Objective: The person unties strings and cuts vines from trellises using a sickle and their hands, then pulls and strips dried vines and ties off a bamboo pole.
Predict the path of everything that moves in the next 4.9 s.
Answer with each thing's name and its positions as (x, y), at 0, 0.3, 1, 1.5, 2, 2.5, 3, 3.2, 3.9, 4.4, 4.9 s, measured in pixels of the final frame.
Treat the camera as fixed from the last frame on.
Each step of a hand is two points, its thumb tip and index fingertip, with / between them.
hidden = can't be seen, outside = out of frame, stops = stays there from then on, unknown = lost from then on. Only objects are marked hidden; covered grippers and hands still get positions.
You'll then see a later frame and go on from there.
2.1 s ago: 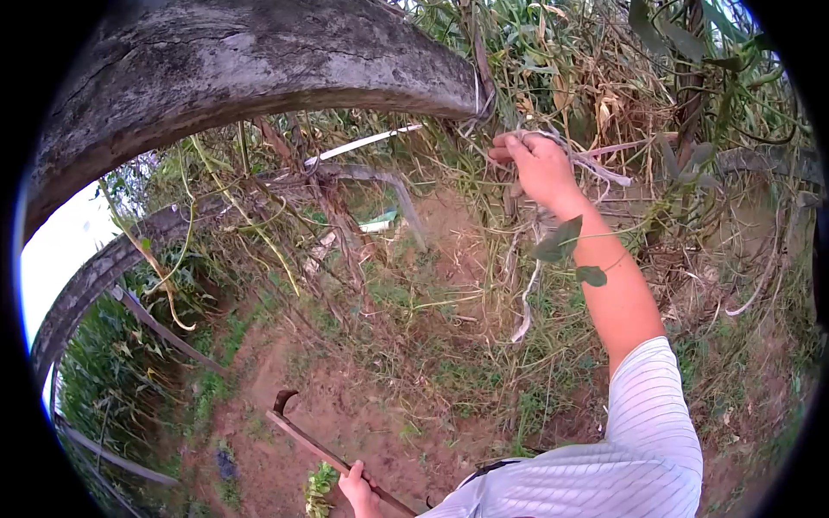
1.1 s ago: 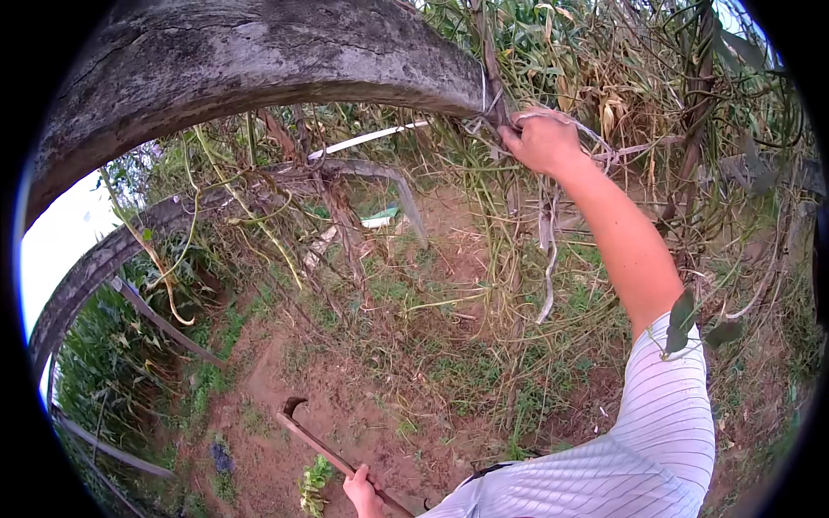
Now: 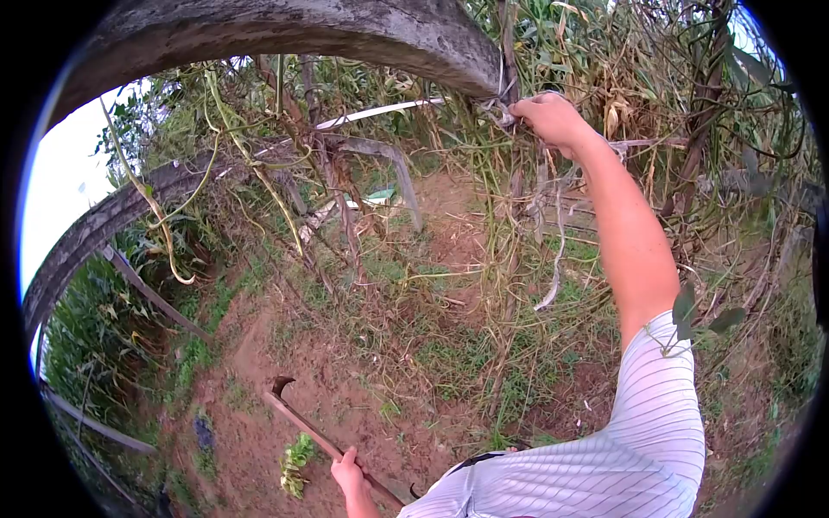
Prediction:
wooden-handled sickle: (317, 436) (315, 439) (317, 435) (314, 443) (314, 442) (309, 451) (315, 439) (316, 442) (310, 439) (307, 448) (308, 439)
tangled white string: (551, 175) (551, 173) (555, 156) (551, 154) (554, 168) (550, 149) (552, 152) (556, 156) (515, 195) (537, 137) (544, 159)
right hand: (514, 108)/(521, 120) (518, 106)/(520, 118) (528, 84)/(530, 85) (511, 98)/(520, 114) (546, 121)/(555, 146) (543, 87)/(529, 98) (508, 109)/(525, 115) (504, 113)/(520, 119) (497, 205)/(516, 210) (511, 97)/(527, 109) (521, 79)/(519, 95)

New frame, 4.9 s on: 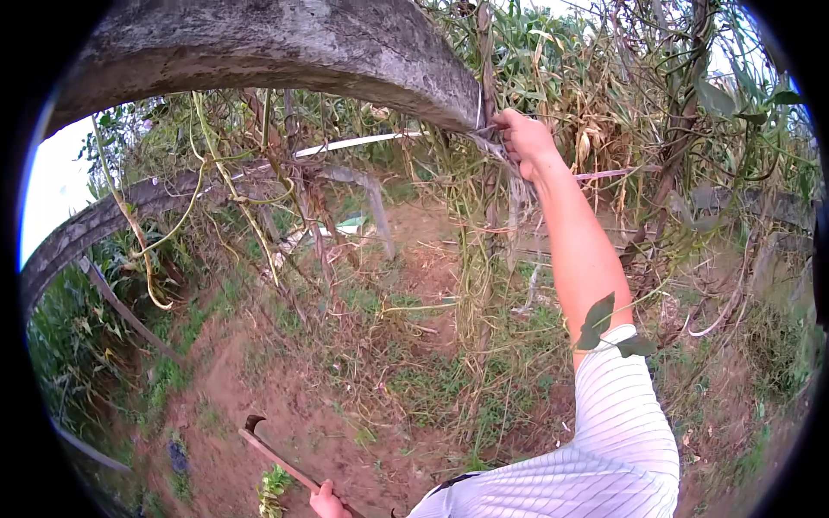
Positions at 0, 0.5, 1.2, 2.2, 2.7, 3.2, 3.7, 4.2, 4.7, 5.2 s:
wooden-handled sickle: (288, 467) (285, 477) (273, 479) (265, 480) (273, 474) (303, 437) (276, 497) (270, 496) (270, 483) (290, 445)
tangled white string: (518, 192) (518, 198) (520, 217) (518, 217) (519, 303) (541, 321) (519, 207) (509, 233) (515, 247) (555, 460)
left hand: (328, 481)/(326, 480) (326, 487)/(325, 488) (317, 491)/(318, 491) (308, 490)/(309, 495) (308, 488)/(308, 492) (341, 460)/(339, 466) (316, 508)/(316, 512) (309, 508)/(310, 512) (304, 497)/(306, 501) (320, 460)/(317, 465)
right hand: (498, 114)/(495, 129) (517, 116)/(506, 123) (545, 149)/(540, 161) (566, 165)/(553, 157) (590, 309)/(581, 345) (530, 284)/(527, 250) (478, 136)/(488, 131) (470, 186)/(482, 183) (495, 266)/(512, 266) (592, 479)/(587, 483)

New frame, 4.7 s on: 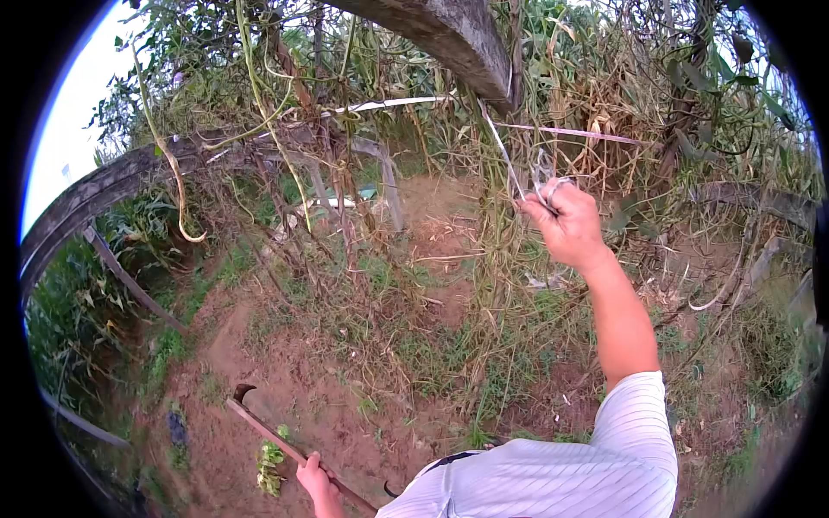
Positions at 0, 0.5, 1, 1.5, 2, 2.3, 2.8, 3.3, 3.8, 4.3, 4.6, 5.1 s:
wooden-handled sickle: (278, 440) (303, 399) (415, 377) (465, 432) (501, 427) (527, 425) (462, 443) (512, 430) (615, 407) (587, 456) (588, 500) outside
tangled white string: (544, 192) (562, 420) outside (630, 474) (632, 463) (619, 486) (605, 471) (579, 471) (574, 464) hidden hidden hidden
vine-wrapped bamboo pole: (505, 194) (505, 194) (505, 194) (505, 194) (505, 194) (505, 194) (505, 194) (505, 194) (505, 194) (505, 194) (489, 162) (487, 184)
left hand: (313, 455)/(315, 459) (332, 415)/(329, 420) (441, 402)/(437, 403) (510, 441)/(504, 444) (541, 450)/(535, 455) (567, 458)/(560, 460) (514, 465)/(509, 467) (568, 457)/(565, 458) (570, 435)/(578, 419) (464, 134)/(447, 104) (476, 187)/(468, 175) (458, 252)/(459, 233)
right hand: (527, 206)/(540, 208) (598, 440)/(593, 445) outside (661, 464)/(654, 466) (664, 459)/(653, 458) (653, 465)/(644, 470) (635, 458)/(630, 464) (575, 476)/(574, 468) (601, 478)/(604, 473) (567, 490)/(579, 489) (559, 493)/(570, 495) (550, 507)/(559, 510)

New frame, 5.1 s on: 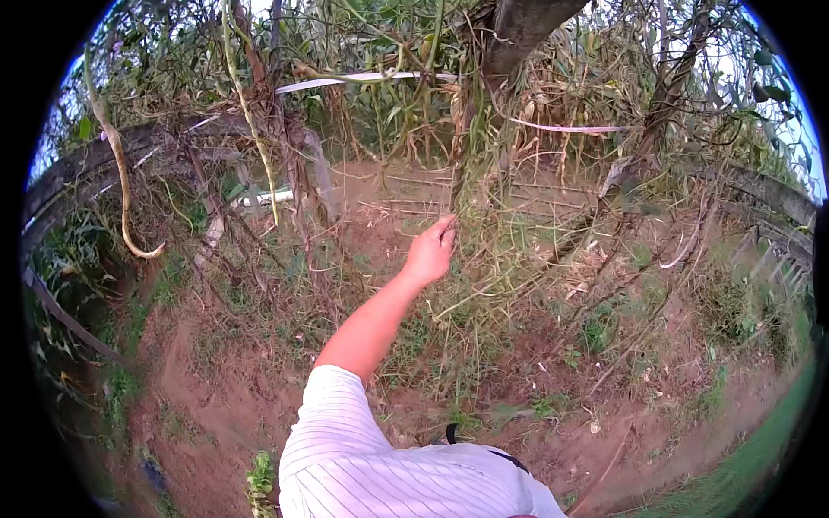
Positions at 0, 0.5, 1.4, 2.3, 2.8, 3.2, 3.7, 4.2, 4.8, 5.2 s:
wooden-handled sickle: (601, 477) (611, 473) (605, 487) (587, 502) (563, 399) (535, 383) (541, 384) (626, 411) (698, 383) (720, 391)
tangled white string: hidden hidden hidden outside (517, 485) (528, 483) outside outside outside outside
vine-wrapped bamboo pole: (474, 162) (484, 149) (444, 144) (522, 176) hidden hidden hidden hidden hidden hidden
left hand: (453, 235)/(449, 216) (491, 73)/(481, 83) (427, 62)/(435, 79) (579, 337)/(584, 335) (573, 458)/(571, 460) (561, 433)/(561, 434) (556, 416)/(554, 412) (611, 435)/(609, 434) (691, 393)/(691, 389) (716, 397)/(716, 396)
right hand: (572, 467)/(579, 468) (569, 474)/(576, 476) (566, 489)/(569, 493) outside (539, 483)/(546, 489) (575, 485)/(567, 483) outside outside outside outside

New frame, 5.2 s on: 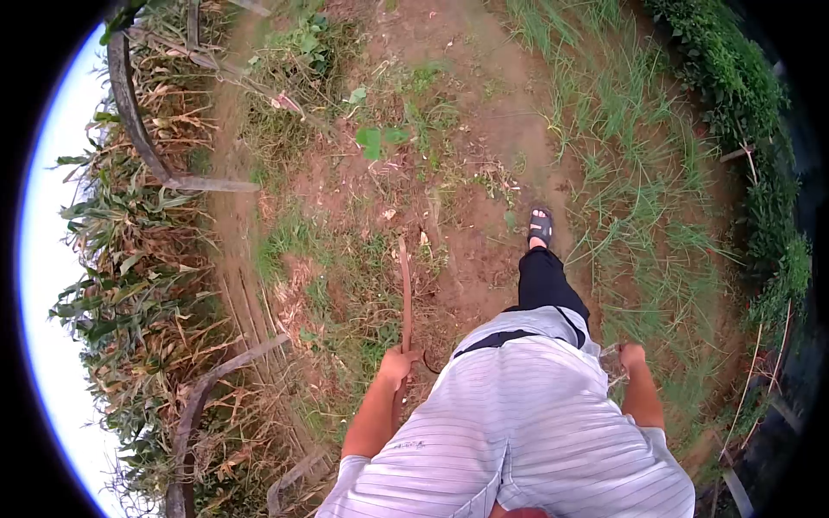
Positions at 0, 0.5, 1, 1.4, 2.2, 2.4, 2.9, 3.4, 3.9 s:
wooden-handled sickle: (407, 311) (373, 149) (326, 27) (336, 6) outside outside outside outside outside
tangled white string: (611, 360) (635, 166) (590, 158) (563, 65) outside outside outside outside hidden
left hand: (418, 351)/(417, 354) (381, 190)/(378, 191) (328, 39)/(328, 43) (339, 11)/(336, 12) outside outside outside outside outside
right hand: (619, 349)/(620, 348) (613, 98)/(609, 107) (565, 79)/(569, 83) outside outside outside outside outside outside

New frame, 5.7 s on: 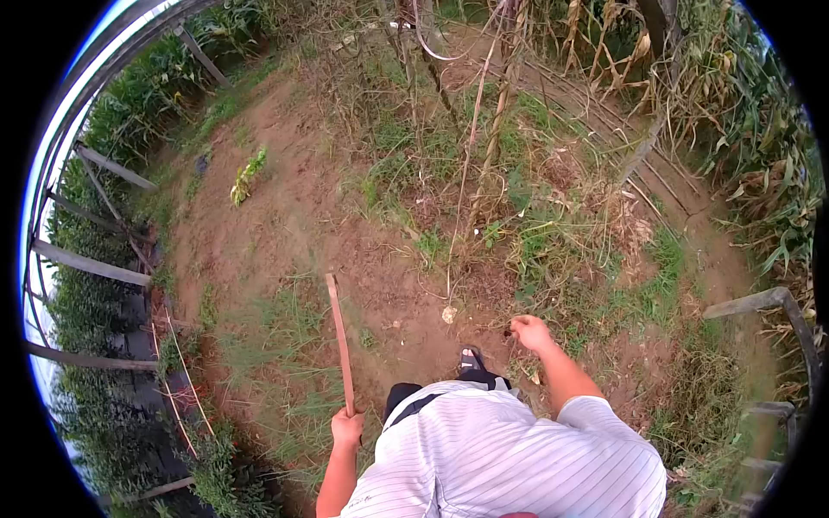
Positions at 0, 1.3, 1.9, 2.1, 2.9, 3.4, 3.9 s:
wooden-handled sickle: (343, 352) (306, 197) (324, 176) (322, 173) (329, 196) (312, 225) (300, 272)
long pink string: (469, 142) (545, 129) (526, 223) (546, 264) (571, 255) (618, 186) (618, 186)
left hand: (361, 415)/(362, 412) (291, 228)/(292, 231) (305, 198)/(305, 200) (299, 195)/(299, 196) (309, 218)/(308, 218) (296, 255)/(295, 253) (295, 298)/(295, 297)
right hand: (514, 324)/(512, 322) (472, 130)/(473, 130) (431, 274)/(433, 280) (433, 333)/(431, 345) (593, 298)/(608, 307) (534, 284)/(542, 288) (414, 216)/(420, 217)

